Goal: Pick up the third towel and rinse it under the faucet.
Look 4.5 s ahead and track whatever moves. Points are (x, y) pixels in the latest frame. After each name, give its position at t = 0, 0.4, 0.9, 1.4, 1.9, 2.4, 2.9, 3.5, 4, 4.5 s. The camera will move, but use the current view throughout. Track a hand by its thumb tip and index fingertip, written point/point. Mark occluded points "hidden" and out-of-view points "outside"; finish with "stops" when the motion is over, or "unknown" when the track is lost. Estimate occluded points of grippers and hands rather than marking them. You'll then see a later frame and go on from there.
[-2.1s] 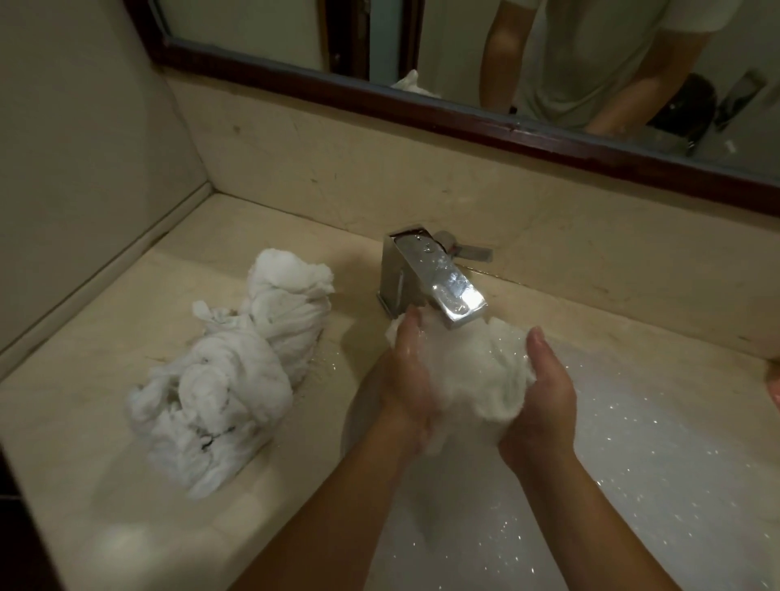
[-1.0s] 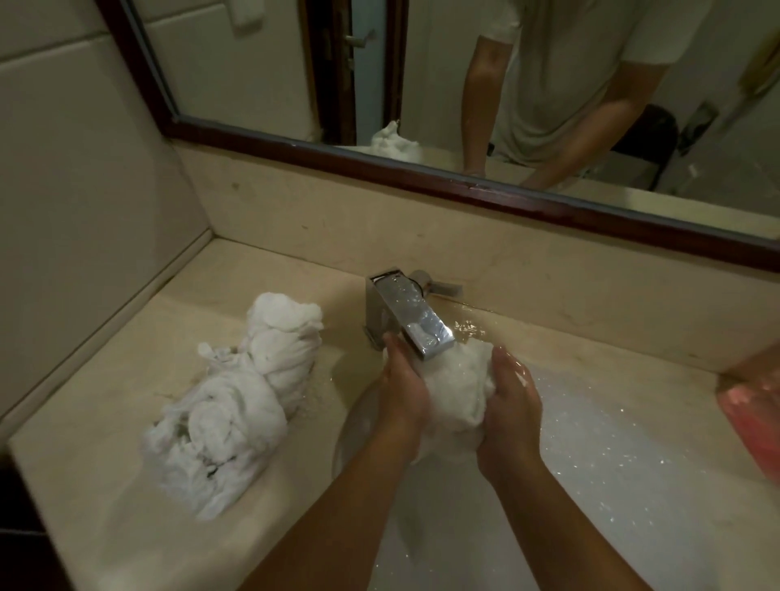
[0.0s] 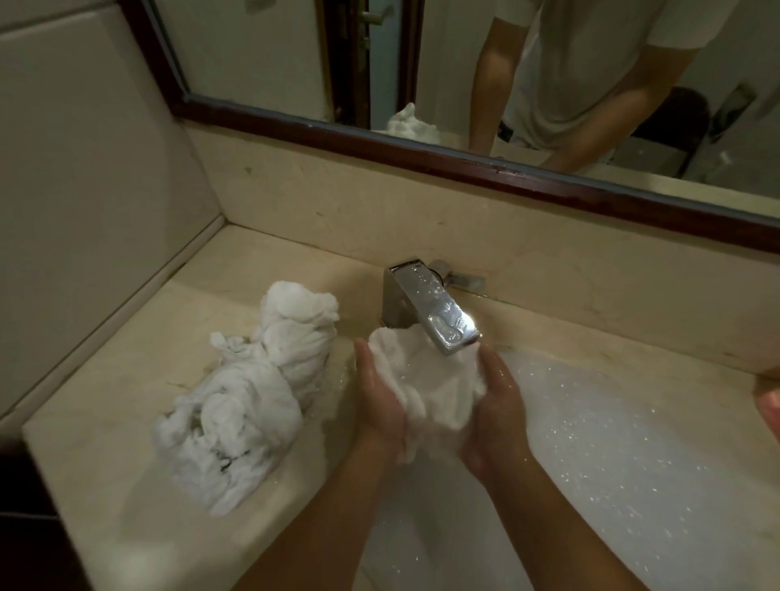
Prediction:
white towel with red emblem: (429, 388) (470, 402) (463, 412) (482, 420) (481, 425) (460, 410) (422, 370) (479, 364) (454, 373) (453, 376)
left hand: (362, 335)/(405, 341) (436, 338)/(436, 338) (452, 346)/(451, 352) (461, 342)/(465, 358) (449, 340)/(450, 369) (445, 373)/(448, 381) (371, 316)/(385, 320) (422, 311)/(436, 321) (400, 324)/(409, 324) (397, 304)/(401, 322)
right hand: (475, 344)/(455, 345) (492, 370)/(485, 365) (488, 379)/(471, 369) (498, 387)/(464, 378) (501, 405)/(455, 381) (501, 363)/(463, 355) (485, 340)/(456, 339) (521, 334)/(504, 335) (500, 324)/(486, 336) (495, 296)/(502, 273)

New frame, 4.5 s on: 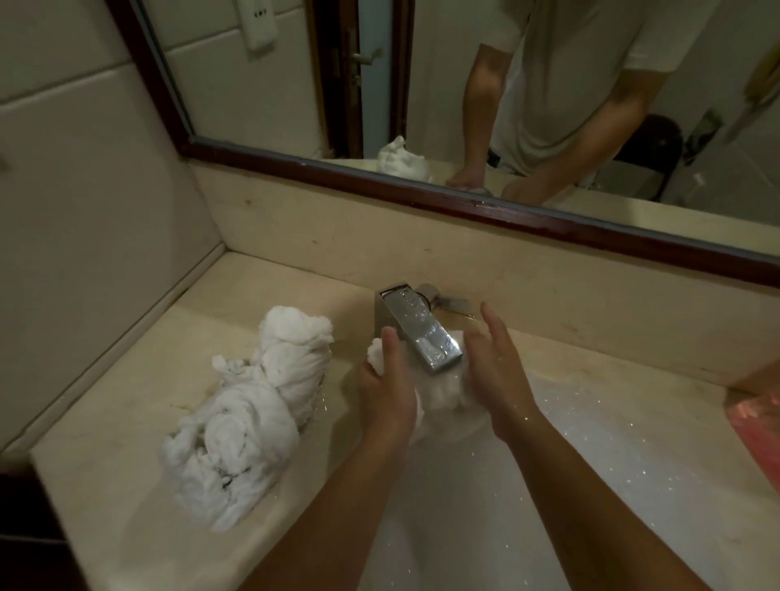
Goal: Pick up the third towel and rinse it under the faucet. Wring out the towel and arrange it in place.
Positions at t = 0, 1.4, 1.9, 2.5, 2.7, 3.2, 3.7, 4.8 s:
white towel with red emblem: (439, 392) (237, 341) (145, 378) outside outside outside outside outside
left hand: (385, 326)/(390, 342) (132, 255)/(178, 274) (144, 132)/(216, 151) unknown
right hand: (475, 317)/(483, 295) (284, 224)/(277, 277) (203, 90)/(203, 173) outside unknown

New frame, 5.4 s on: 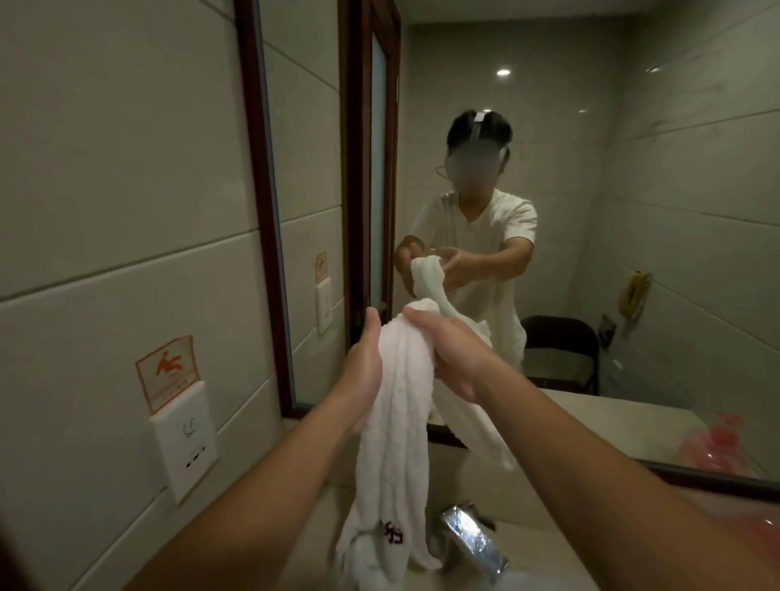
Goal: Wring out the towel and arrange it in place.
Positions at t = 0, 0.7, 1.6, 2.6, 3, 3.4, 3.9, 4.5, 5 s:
white towel with red emblem: (400, 426) (407, 423) (435, 457) (577, 403) (543, 450) (549, 472) (583, 484) (617, 516) (631, 530)
left hand: (371, 304)/(412, 337) (401, 292)/(409, 338) (474, 299)/(450, 323) (601, 325)/(574, 343) (570, 373)/(549, 400) (522, 421)/(512, 433) (563, 406)/(547, 423) (657, 458)/(633, 417) (611, 470)/(592, 468)
right hand: (406, 305)/(396, 320) (420, 304)/(427, 309) (478, 329)/(448, 332) (595, 395)/(519, 425) (567, 441)/(558, 474) (582, 425)/(568, 427) (598, 420)/(580, 408) (650, 389)/(604, 404) outside/(617, 505)

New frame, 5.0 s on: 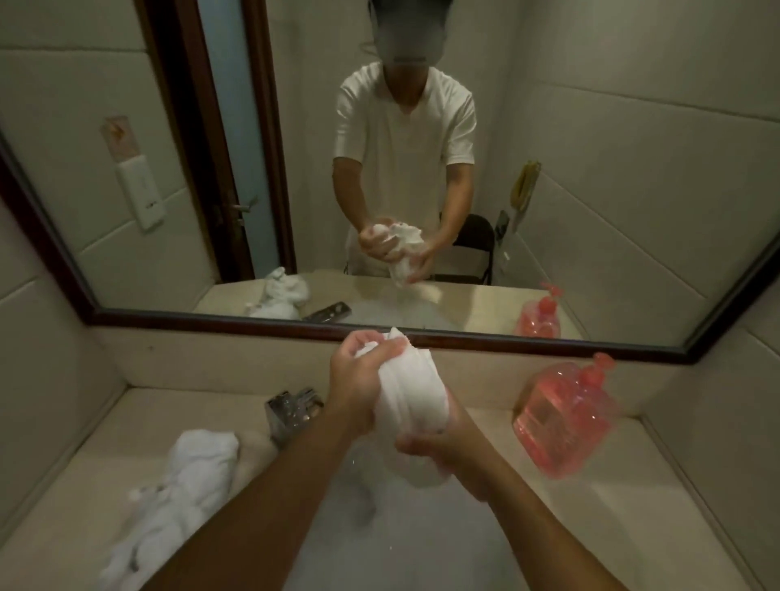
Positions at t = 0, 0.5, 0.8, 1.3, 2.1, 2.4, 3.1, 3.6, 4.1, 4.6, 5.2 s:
white towel with red emblem: (409, 396) (440, 407) (420, 434) (401, 435) (398, 449) (406, 448) (411, 466) (413, 447) (419, 420) (443, 436) (420, 466)
left hand: (403, 344)/(387, 344) (437, 349)/(427, 357) (411, 365)/(430, 376) (408, 386)/(392, 378) (416, 388)/(400, 401) (400, 383)/(414, 374) (429, 401)/(417, 403) (422, 389)/(404, 391) (431, 356)/(419, 372) (435, 379)/(436, 364) (423, 402)/(413, 413)
right hand: (389, 452)/(407, 376) (430, 460)/(417, 418) (461, 478)/(410, 460) (392, 488)/(393, 445) (372, 505)/(382, 463) (424, 482)/(382, 466) (391, 506)/(388, 479) (389, 485)/(403, 446) (404, 476)/(418, 416) (460, 444)/(405, 464) (403, 505)/(399, 471)

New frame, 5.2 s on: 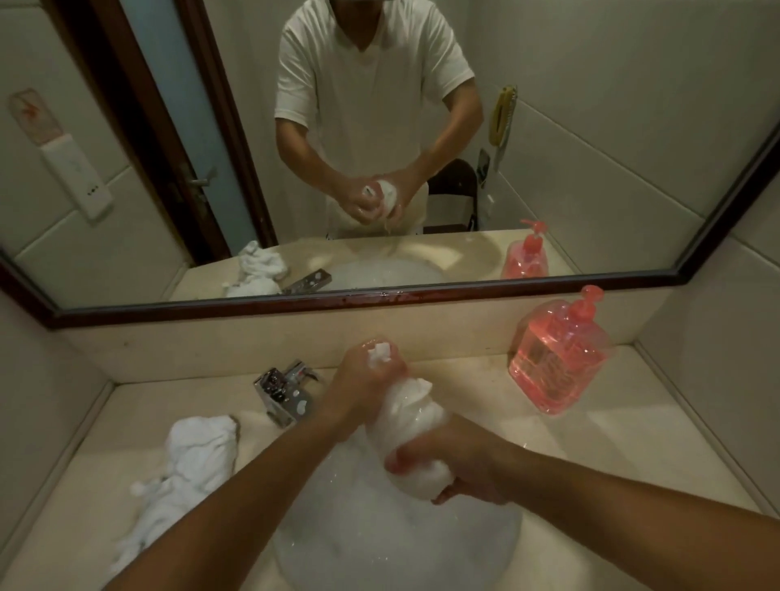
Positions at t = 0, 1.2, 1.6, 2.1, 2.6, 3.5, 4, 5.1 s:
white towel with red emblem: (407, 426) (417, 418) (423, 428) (401, 425) (384, 430) (407, 416) (402, 420) (455, 425)
left hand: (405, 362)/(396, 374) (398, 352)/(384, 322) (406, 348)/(406, 345) (410, 361)/(404, 369) (389, 371)/(384, 376) (404, 350)/(395, 344) (407, 359)/(399, 365) (438, 356)/(407, 325)
right hand: (390, 469)/(387, 434) (421, 461)/(394, 418) (448, 427)/(391, 425) (380, 469)/(394, 420) (374, 468)/(372, 429) (423, 441)/(380, 423) (384, 481)/(386, 432) (442, 476)/(414, 406)

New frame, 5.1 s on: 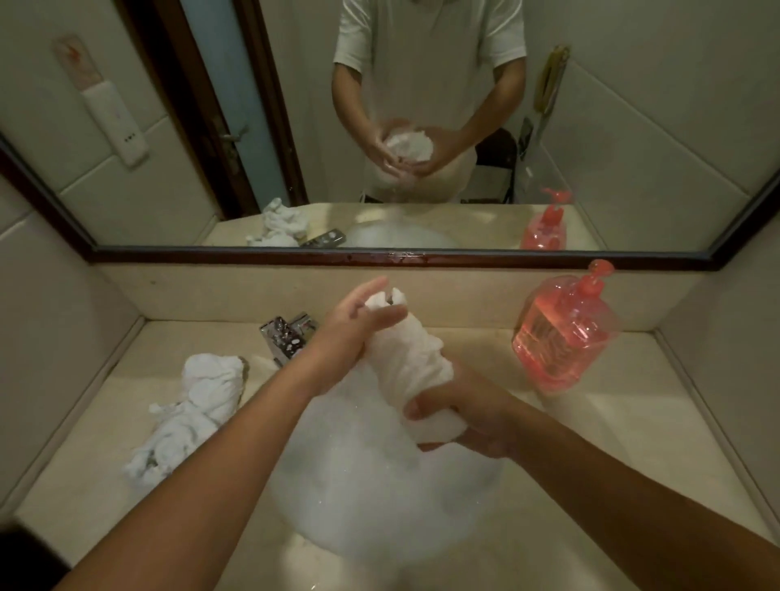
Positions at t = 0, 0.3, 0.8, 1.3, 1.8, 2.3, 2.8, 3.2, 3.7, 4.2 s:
white towel with red emblem: (409, 366) (418, 367) (348, 361) (336, 400) (426, 356) (606, 401) (600, 420) (597, 431) hidden hidden
left hand: (414, 306)/(396, 279) (412, 313)/(419, 284) (382, 300)/(364, 302) (362, 343)/(355, 345) (415, 306)/(405, 301) (588, 380)/(546, 369) (583, 391)/(546, 385) (394, 396)/(394, 395) (161, 454)/(147, 445) (143, 434)/(138, 449)
right hand: (402, 417)/(391, 355) (425, 413)/(380, 375) (352, 412)/(352, 384) (324, 429)/(363, 391) (457, 334)/(454, 343) (617, 382)/(623, 384) (602, 388)/(604, 385) (407, 387)/(405, 385) (165, 440)/(182, 428) (180, 429)/(193, 430)

